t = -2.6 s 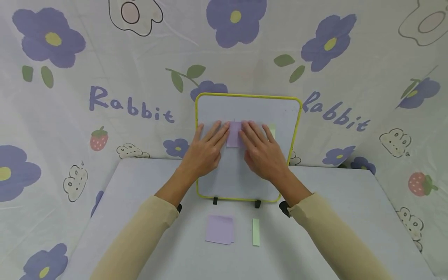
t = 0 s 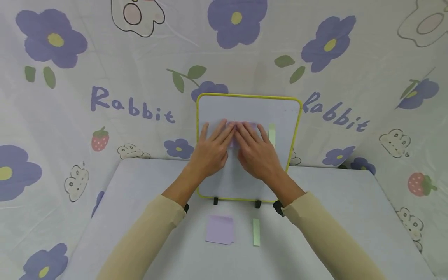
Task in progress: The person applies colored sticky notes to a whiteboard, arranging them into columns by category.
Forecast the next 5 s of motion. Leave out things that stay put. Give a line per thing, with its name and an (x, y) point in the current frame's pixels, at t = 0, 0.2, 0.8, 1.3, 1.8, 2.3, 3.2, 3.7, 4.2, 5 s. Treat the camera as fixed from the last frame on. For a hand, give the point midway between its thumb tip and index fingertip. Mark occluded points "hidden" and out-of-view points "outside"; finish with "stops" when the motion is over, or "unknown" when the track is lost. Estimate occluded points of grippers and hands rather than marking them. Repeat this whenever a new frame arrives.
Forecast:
left hand: (234, 139) (232, 139) (229, 143) (219, 175) (215, 206) (216, 215) stops
right hand: (241, 140) (245, 140) (253, 147) (246, 184) (237, 213) (231, 228) (230, 231) (230, 230) (229, 225) (229, 220)

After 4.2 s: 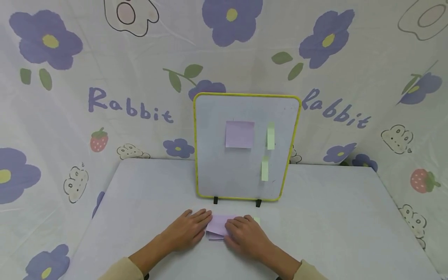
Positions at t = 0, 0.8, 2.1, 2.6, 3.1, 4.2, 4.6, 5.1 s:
purple square sticky note: (219, 226) (220, 221) (230, 178) (237, 164) (238, 166) stops
left hand: (214, 216) (213, 216) (215, 218) (215, 219) (215, 219) (220, 185) (229, 168) (228, 167)
right hand: (230, 224) (229, 220) (240, 183) (246, 171) stops

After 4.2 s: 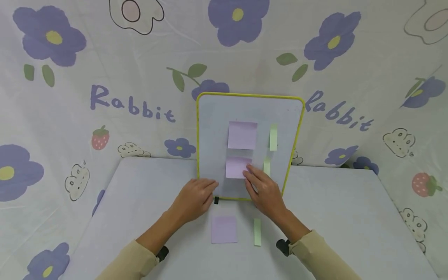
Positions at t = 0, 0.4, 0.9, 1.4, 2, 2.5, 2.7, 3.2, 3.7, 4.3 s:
left hand: (221, 185) (231, 168) stops

